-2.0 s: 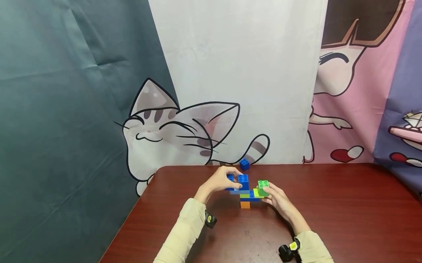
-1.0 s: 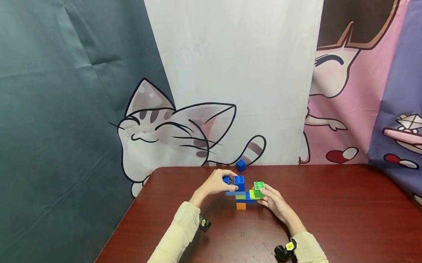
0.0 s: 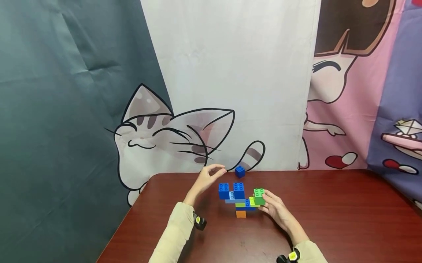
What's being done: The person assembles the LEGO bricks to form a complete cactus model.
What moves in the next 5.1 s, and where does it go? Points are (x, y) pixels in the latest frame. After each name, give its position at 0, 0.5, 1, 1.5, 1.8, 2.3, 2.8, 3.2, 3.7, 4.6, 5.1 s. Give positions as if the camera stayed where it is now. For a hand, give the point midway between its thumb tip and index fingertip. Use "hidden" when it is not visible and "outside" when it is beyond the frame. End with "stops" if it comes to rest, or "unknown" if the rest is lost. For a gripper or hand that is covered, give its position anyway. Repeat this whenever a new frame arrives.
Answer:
small blue square LEGO brick: (240, 172) (240, 172) (240, 170) (240, 170) (239, 172) (236, 167) (232, 164) (231, 166) (231, 172) (238, 181) (238, 180)
left hand: (224, 171) (233, 173) (237, 172) (240, 171) (239, 172) (234, 166) (231, 163) (230, 164) (229, 170) (236, 178) (237, 180)

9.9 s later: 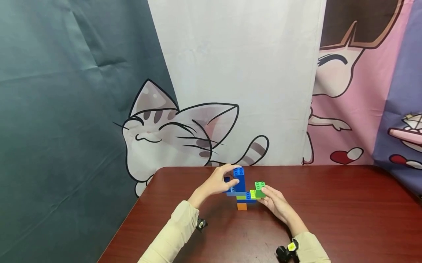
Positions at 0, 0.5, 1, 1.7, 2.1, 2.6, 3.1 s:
left hand: (240, 175) (239, 173) (232, 176) (226, 189) (226, 188) (226, 187) (227, 182)

